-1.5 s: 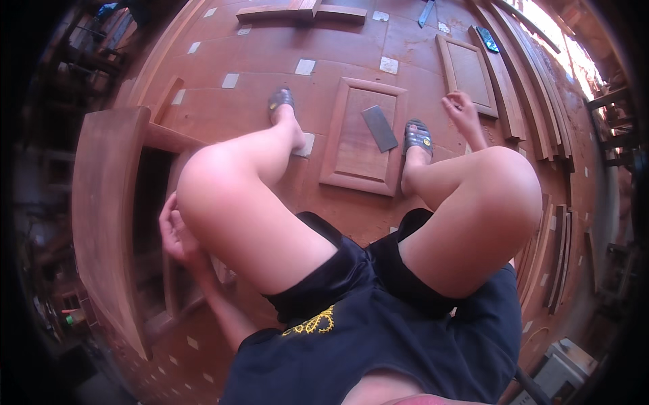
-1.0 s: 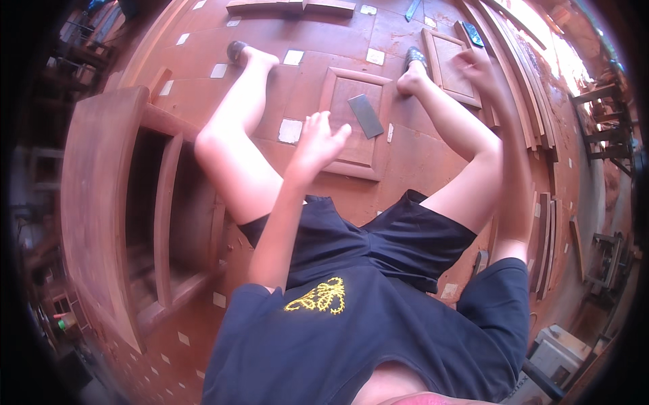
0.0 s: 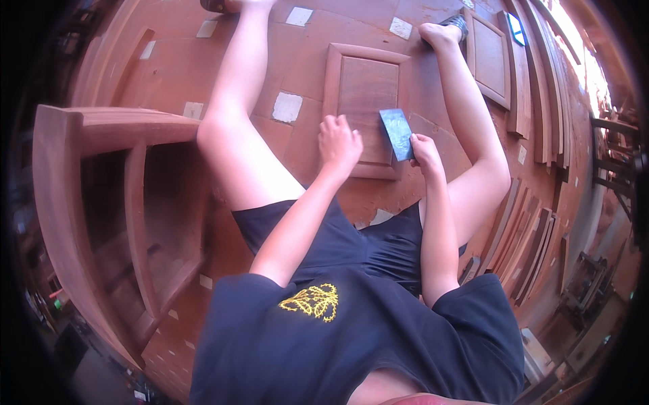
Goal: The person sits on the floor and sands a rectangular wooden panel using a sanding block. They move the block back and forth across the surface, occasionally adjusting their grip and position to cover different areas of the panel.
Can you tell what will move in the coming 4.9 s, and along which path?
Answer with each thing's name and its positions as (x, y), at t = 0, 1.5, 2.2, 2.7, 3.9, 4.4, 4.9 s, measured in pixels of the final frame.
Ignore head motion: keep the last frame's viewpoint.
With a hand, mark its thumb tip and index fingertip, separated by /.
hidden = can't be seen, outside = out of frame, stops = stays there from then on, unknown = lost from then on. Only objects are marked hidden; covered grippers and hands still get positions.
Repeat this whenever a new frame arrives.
flat rectangular metal scraper (sanding plate): (398, 135) (355, 96) (355, 121) (358, 123) (352, 104) (351, 107) (393, 155)
left hand: (356, 134)/(337, 121) (360, 112)/(362, 116) (378, 132)/(383, 144) (377, 135)/(384, 147) (356, 116)/(364, 123) (362, 116)/(369, 122) (387, 164)/(388, 172)
right hand: (410, 132)/(403, 140) (367, 106)/(371, 109) (373, 112)/(378, 116) (373, 112)/(378, 116) (343, 252)/(347, 245) (343, 219)/(348, 215) (395, 131)/(400, 139)

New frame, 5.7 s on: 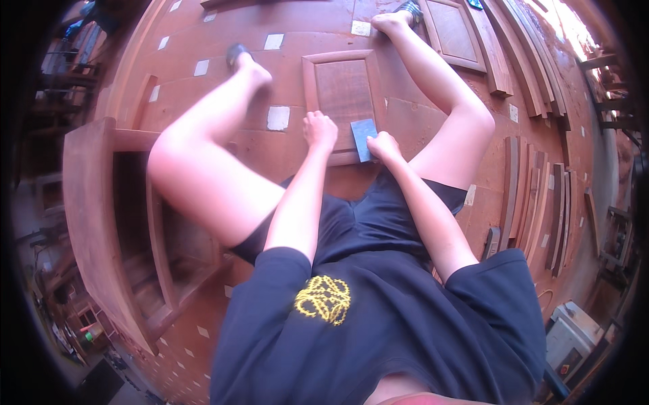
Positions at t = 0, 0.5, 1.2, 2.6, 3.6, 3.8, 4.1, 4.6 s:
flat rectangular metal scraper (sanding plate): (365, 140) (356, 95) (361, 117) (353, 99) (346, 111) (345, 106) (331, 85) (327, 80)
left hand: (329, 118)/(320, 117) (340, 132)/(326, 113) (342, 133)/(330, 116) (344, 133)/(332, 115) (346, 136)/(341, 119) stops
right hand: (367, 136)/(374, 143) (360, 88)/(368, 95) (362, 104)/(373, 109) (354, 86)/(365, 93) (350, 96)/(359, 107) (351, 90)/(360, 101) (336, 70)/(344, 82) (333, 66)/(341, 80)

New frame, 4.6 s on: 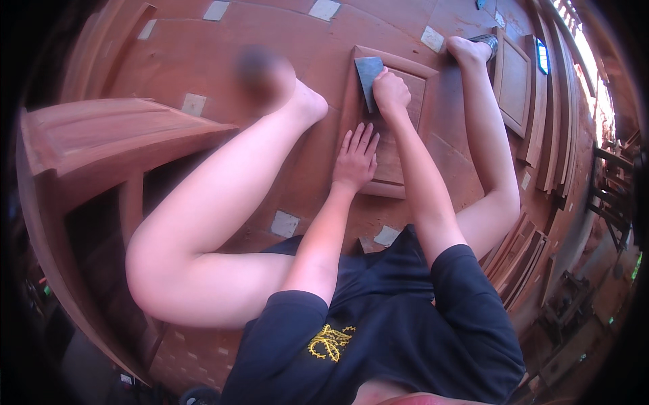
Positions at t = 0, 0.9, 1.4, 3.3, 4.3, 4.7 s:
flat rectangular metal scraper (sanding plate): (370, 82) (403, 138) (399, 121) (394, 92) (525, 102) (446, 94)
left hand: (374, 156)/(376, 135) (371, 157)/(374, 134) (370, 157)/(371, 134) (372, 159)/(373, 137) (388, 93)/(375, 86) (421, 2)/outside
right hand: (385, 71)/(385, 87) (405, 130)/(415, 138) (413, 127)/(411, 125) (399, 94)/(403, 92) (546, 110)/(542, 106) (452, 97)/(455, 100)

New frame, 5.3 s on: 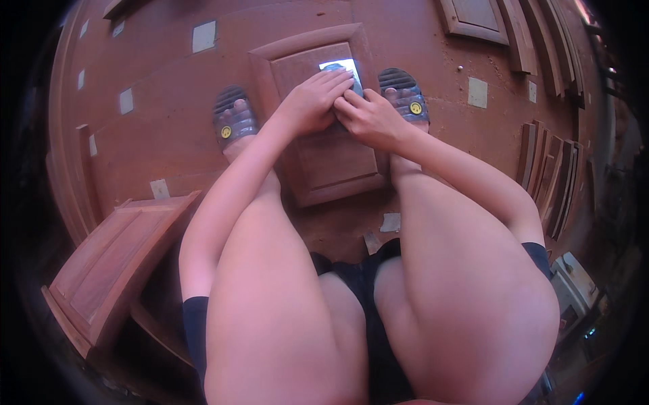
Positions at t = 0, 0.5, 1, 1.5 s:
flat rectangular metal scraper (sanding plate): (343, 79) (349, 96) (348, 97) (355, 124)
left hand: (332, 104)/(359, 76) (331, 105)/(350, 75) (332, 107)/(349, 77) (336, 119)/(350, 103)
right hand: (358, 123)/(344, 107) (368, 106)/(359, 76) (354, 129)/(348, 91) (361, 153)/(357, 122)

